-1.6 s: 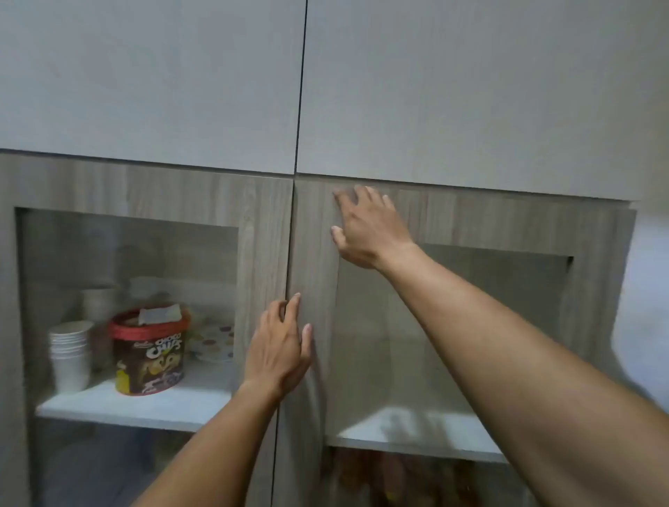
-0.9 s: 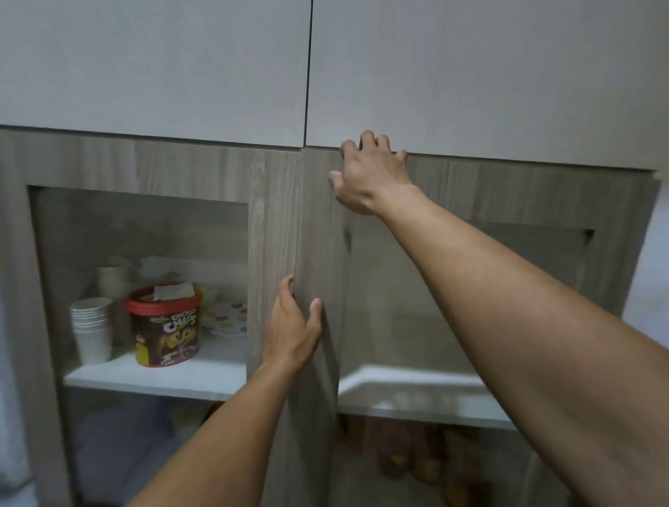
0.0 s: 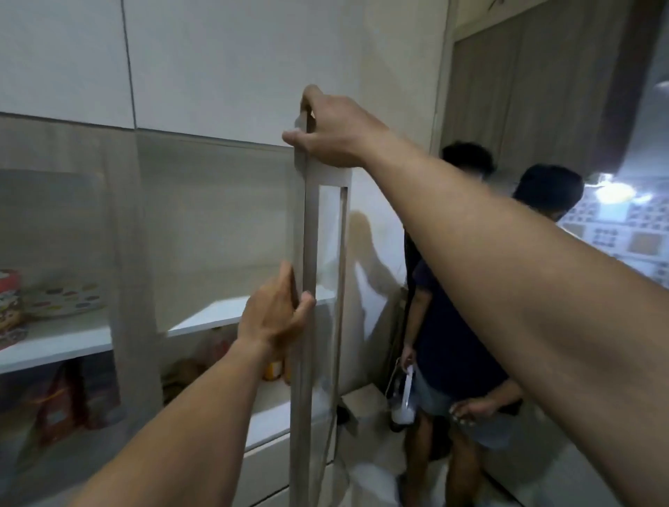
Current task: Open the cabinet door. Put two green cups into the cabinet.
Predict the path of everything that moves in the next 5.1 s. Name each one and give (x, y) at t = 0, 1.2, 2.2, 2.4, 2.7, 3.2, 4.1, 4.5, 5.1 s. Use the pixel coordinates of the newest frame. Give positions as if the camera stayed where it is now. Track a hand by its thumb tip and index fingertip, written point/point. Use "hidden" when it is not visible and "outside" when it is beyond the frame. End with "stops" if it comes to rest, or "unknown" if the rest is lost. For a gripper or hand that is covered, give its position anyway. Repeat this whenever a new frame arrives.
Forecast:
wood-framed glass cabinet door: (322, 335) (462, 292) (373, 275) stops
left hand: (309, 290)/(297, 285) (570, 276)/(528, 233) (376, 236)/(360, 206) (295, 247)/(276, 217) (152, 294)/(120, 260) outside outside outside outside
right hand: (285, 130)/(307, 115) (578, 175)/(571, 145) (409, 198)/(404, 172) (326, 216)/(323, 188) (199, 254)/(196, 222) outside outside outside outside

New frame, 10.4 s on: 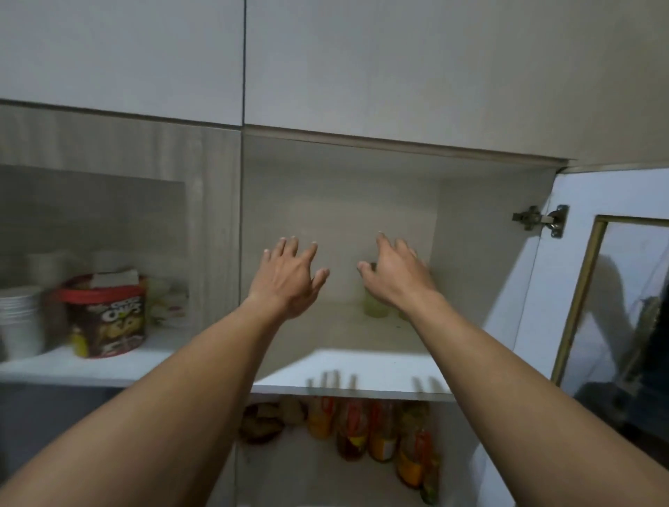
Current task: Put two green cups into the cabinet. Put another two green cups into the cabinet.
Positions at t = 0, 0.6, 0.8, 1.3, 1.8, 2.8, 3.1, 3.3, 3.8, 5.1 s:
green lidded cup: hidden outside outside outside outside outside hidden hidden outside (409, 359)
left hand: (325, 267)/(310, 240) outside outside unknown
right hand: (361, 260)/(382, 236) (8, 366)/(69, 289) outside unknown

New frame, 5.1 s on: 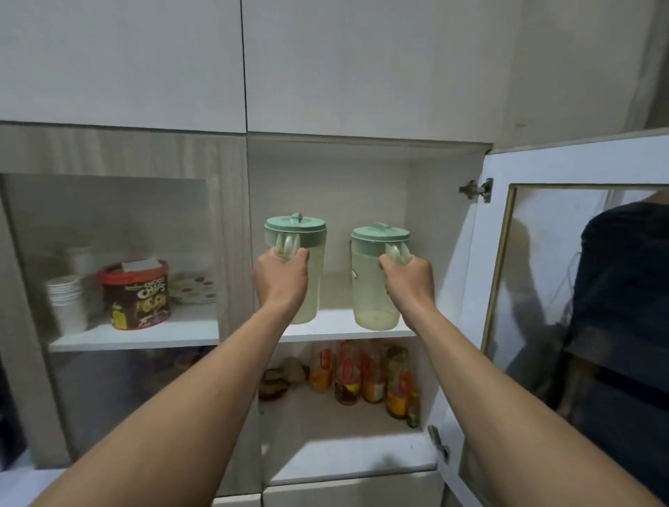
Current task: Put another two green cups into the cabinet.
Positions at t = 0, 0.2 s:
green lidded cup: (296, 268) (309, 263)

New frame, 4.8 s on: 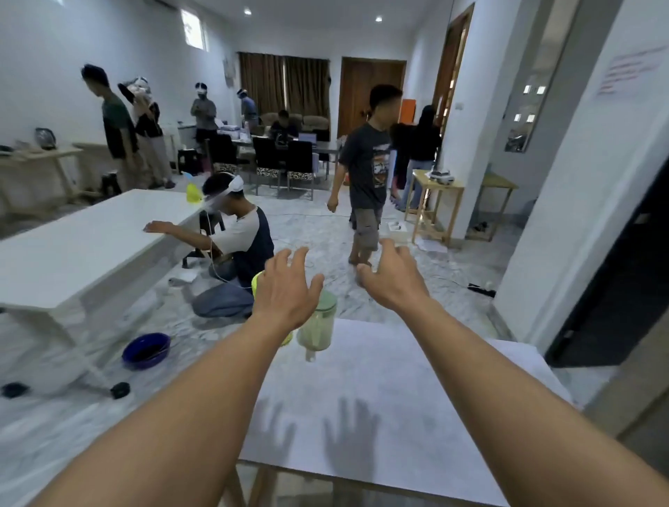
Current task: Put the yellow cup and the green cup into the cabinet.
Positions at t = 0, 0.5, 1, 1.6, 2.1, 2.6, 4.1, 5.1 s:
green lidded cup: (318, 321) (318, 321) (312, 308) (310, 305) (345, 281) (505, 333) hidden hidden
large yellow lidded cup: (261, 298) (261, 298) (269, 294) (265, 289) (297, 261) (388, 258) hidden hidden
left hand: (320, 271)/(303, 247) (268, 300)/(250, 289) (278, 304)/(271, 311) (265, 291)/(263, 300) (296, 252)/(289, 267) (412, 239)/(390, 260) unknown
right hand: (360, 263)/(380, 244) (307, 298)/(325, 284) (302, 319)/(309, 323) (308, 311)/(310, 314) (342, 281)/(343, 285) (499, 320)/(490, 332) unknown

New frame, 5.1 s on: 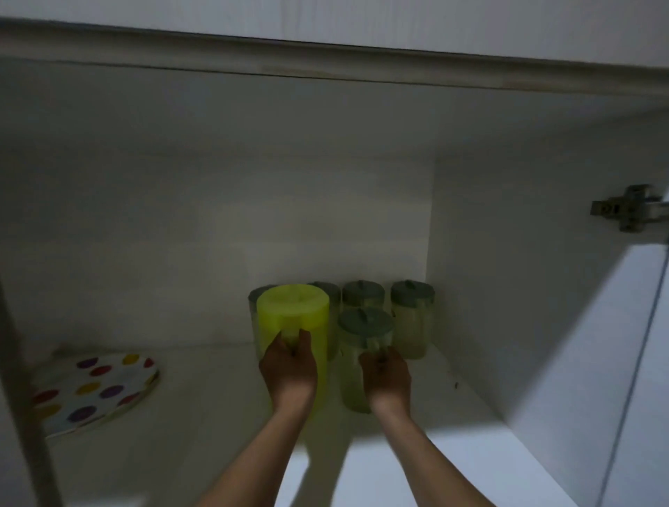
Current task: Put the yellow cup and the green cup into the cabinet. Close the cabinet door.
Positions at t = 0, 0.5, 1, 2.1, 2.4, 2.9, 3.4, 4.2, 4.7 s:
wood-framed glass cabinet door: (643, 418) (643, 418) (643, 418) hidden hidden hidden hidden outside outside
green lidded cup: (365, 358) outside stops
large yellow lidded cup: (294, 343) (279, 362) stops
left hand: (298, 330)/(297, 359) (315, 327)/(280, 335) (355, 312)/(329, 298) unknown
right hand: (366, 357)/(368, 365) (342, 354)/(379, 349) (417, 353)/(440, 314) unknown

